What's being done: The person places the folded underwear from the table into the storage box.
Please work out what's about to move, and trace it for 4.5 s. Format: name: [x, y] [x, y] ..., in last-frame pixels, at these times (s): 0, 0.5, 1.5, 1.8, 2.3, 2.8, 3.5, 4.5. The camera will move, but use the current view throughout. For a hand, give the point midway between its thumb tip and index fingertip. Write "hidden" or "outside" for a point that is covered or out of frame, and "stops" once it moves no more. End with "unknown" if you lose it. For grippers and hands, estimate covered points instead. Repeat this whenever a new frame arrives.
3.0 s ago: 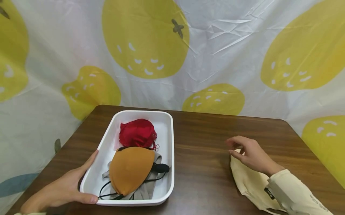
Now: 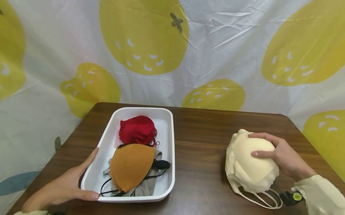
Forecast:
cream folded bra: [252, 161] [244, 149] [222, 121] [209, 114] [193, 104] [177, 99] [155, 101] [134, 126]
right hand: [246, 142] [240, 131] [221, 103] [210, 97] [197, 89] [184, 85] [162, 87] [140, 118]

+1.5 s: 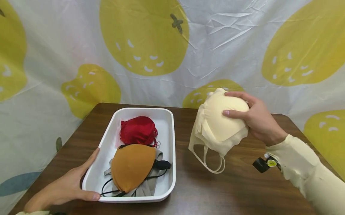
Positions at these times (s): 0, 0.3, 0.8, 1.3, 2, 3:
cream folded bra: [223, 121] [209, 114] [193, 104] [178, 99] [155, 101] [134, 127]
right hand: [221, 104] [211, 97] [197, 90] [184, 85] [162, 88] [140, 119]

